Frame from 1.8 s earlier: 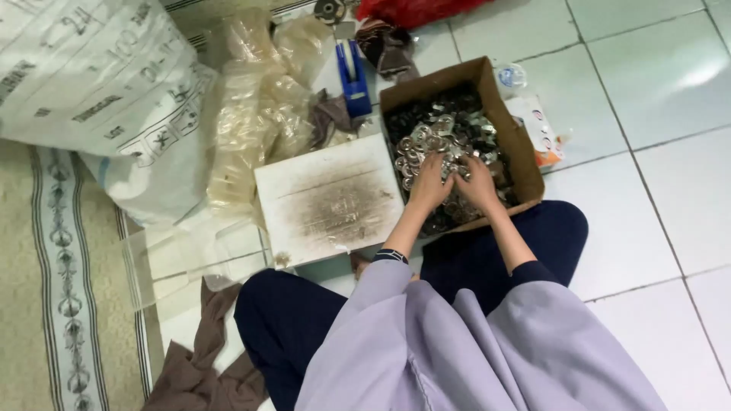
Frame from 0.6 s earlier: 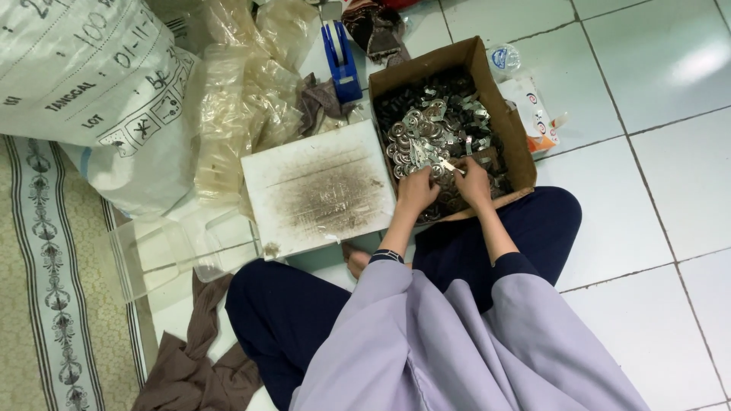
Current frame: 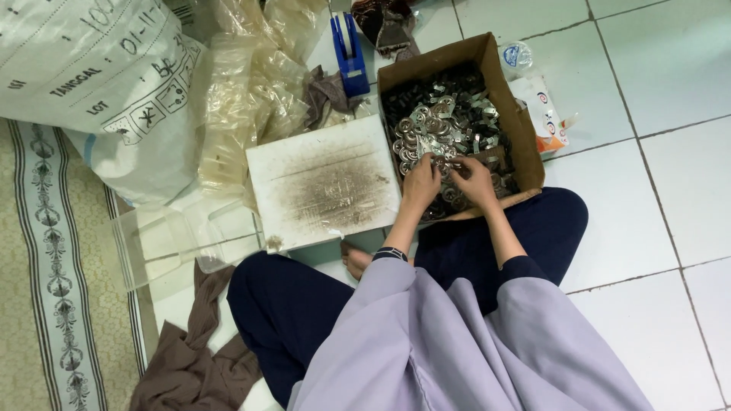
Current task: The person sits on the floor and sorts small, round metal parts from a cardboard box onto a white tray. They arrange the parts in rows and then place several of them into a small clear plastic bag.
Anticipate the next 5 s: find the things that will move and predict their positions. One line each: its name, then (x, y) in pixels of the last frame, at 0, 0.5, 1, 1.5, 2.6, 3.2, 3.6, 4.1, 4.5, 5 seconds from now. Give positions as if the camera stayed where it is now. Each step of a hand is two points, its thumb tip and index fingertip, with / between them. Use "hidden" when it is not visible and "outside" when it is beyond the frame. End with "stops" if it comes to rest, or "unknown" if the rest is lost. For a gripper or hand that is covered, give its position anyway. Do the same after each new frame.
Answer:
round metal disc with star cutout: (447, 163) (445, 160) (366, 148) (363, 139) stops
round silver metal disc: hidden hidden hidden hidden hidden hidden hidden (435, 165) (375, 155) (331, 147)
left hand: (437, 169)/(435, 156) (443, 163)/(442, 157) (355, 158)/(349, 144) (361, 168)/(354, 146) (403, 161)/(402, 150) (426, 187)/(426, 163) (429, 180)/(427, 175) (432, 169)/(431, 154) (371, 161)/(374, 154) (341, 165)/(336, 150)
right hand: (449, 169)/(450, 159) (445, 166)/(447, 164) (367, 151)/(370, 139) (366, 157)/(360, 147) (426, 163)/(428, 156) (440, 186)/(443, 163) (451, 169)/(451, 164) (436, 166)/(434, 162) (395, 161)/(393, 148) (346, 176)/(349, 148)

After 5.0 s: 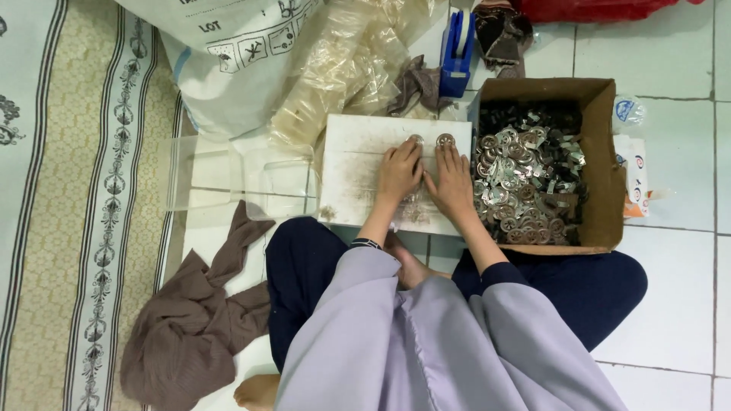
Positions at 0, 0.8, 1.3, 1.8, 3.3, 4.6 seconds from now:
round silver metal disc: hidden hidden hidden hidden (518, 193) (393, 132)
left hand: (422, 161)/(422, 145) (420, 164)/(427, 145) (501, 198)/(505, 186) (493, 194)/(491, 191) (518, 194)/(517, 191) (404, 156)/(395, 135)
right hand: (422, 174)/(437, 147) (423, 173)/(436, 150) (504, 193)/(504, 183) (504, 216)/(520, 196) (522, 193)/(521, 192) (407, 166)/(414, 141)

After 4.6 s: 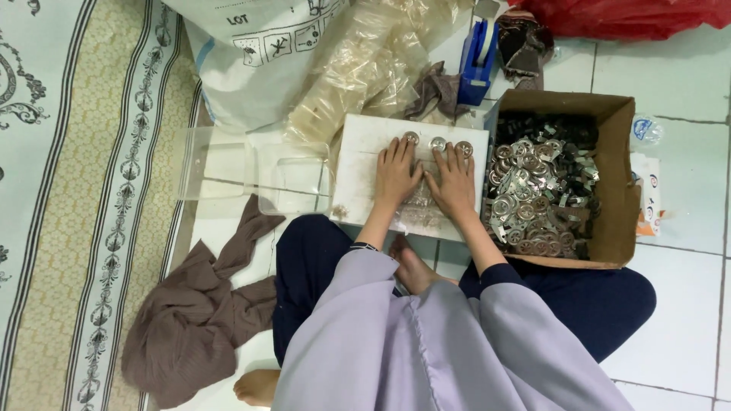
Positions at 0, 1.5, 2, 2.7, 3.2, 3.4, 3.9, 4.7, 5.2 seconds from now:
round silver metal disc: hidden hidden hidden hidden (515, 214) (520, 207) (468, 176) (467, 169) (465, 170)
left hand: (421, 163)/(413, 142) (431, 170)/(431, 155) (504, 219)/(502, 220) (501, 222)/(514, 209) (512, 215)/(516, 217) (525, 214)/(525, 213) (468, 179)/(461, 178) (462, 188)/(468, 175) (459, 187)/(461, 174)
right hand: (423, 173)/(432, 149) (478, 178)/(478, 170) (505, 226)/(512, 211) (515, 229)/(525, 209) (518, 221)/(518, 212) (530, 215)/(532, 204) (478, 194)/(482, 174) (463, 197)/(470, 176) (467, 197)/(478, 173)

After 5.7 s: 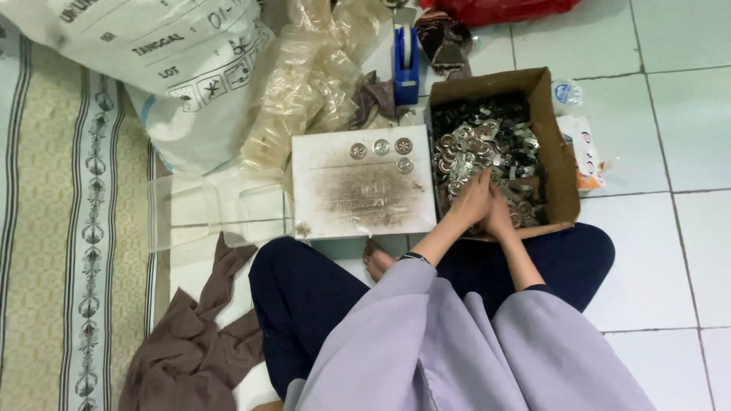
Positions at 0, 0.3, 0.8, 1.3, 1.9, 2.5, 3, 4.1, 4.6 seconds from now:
round silver metal disc: hidden hidden hidden (477, 179) (402, 164) (376, 166) (375, 155) (383, 161) (383, 161)
left hand: (483, 193)/(487, 172) (463, 197)/(467, 179) (475, 197)/(469, 191) (473, 181)/(477, 161) (399, 165)/(395, 156) (376, 168)/(371, 162) (382, 173)/(373, 160) (445, 178)/(448, 168) (458, 199)/(462, 188)
right hand: (470, 202)/(482, 180) (471, 207)/(486, 180) (489, 190)/(488, 179) (478, 185)/(480, 172) (404, 171)/(406, 163) (395, 167)/(393, 163) (393, 168)/(394, 161) (460, 175)/(465, 167) (465, 210)/(474, 187)

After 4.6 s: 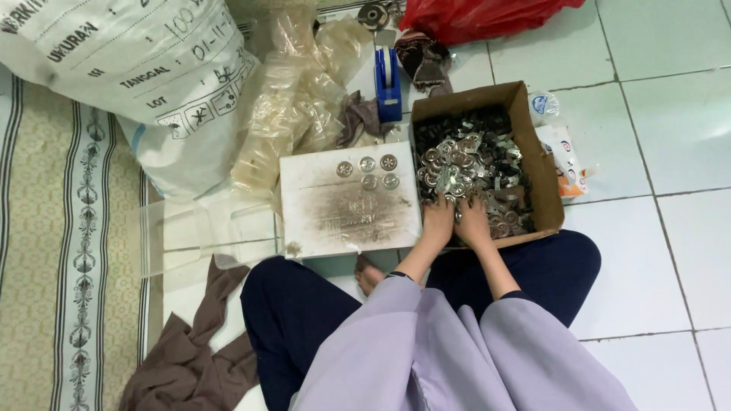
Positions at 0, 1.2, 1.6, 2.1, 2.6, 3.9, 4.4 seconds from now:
round silver metal disc: hidden (457, 194) (456, 191) (441, 186) (350, 188) stops
left hand: (445, 212)/(449, 201) (450, 194)/(453, 183) (441, 196)/(439, 176) (437, 190)/(437, 179) (348, 191)/(340, 183) (352, 200)/(344, 186) (457, 202)/(451, 174)
right hand: (453, 222)/(461, 200) (460, 197)/(466, 191) (461, 194)/(462, 186) (442, 193)/(444, 181) (355, 201)/(350, 187) (364, 203)/(359, 192) (465, 196)/(477, 177)

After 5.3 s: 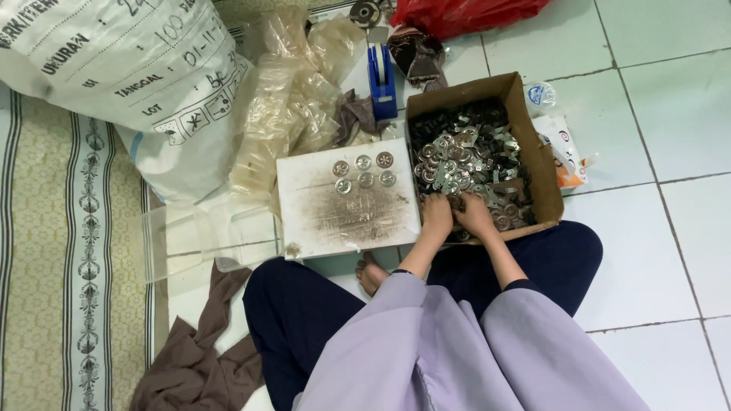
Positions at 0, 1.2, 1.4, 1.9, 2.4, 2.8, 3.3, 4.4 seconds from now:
round silver metal disc: hidden (454, 185) (456, 183) (410, 190) (386, 197) stops
left hand: (443, 211)/(442, 202) (444, 184)/(443, 178) (459, 187)/(456, 185) (401, 196)/(402, 189) (374, 202)/(365, 186) (374, 203)/(363, 187) (436, 194)/(428, 174) (451, 185)/(441, 175)
right hand: (453, 210)/(458, 196) (463, 188)/(465, 178) (462, 190)/(464, 179) (415, 194)/(411, 190) (393, 207)/(383, 202) (391, 205)/(388, 194) (448, 187)/(462, 168) (462, 187)/(467, 186)

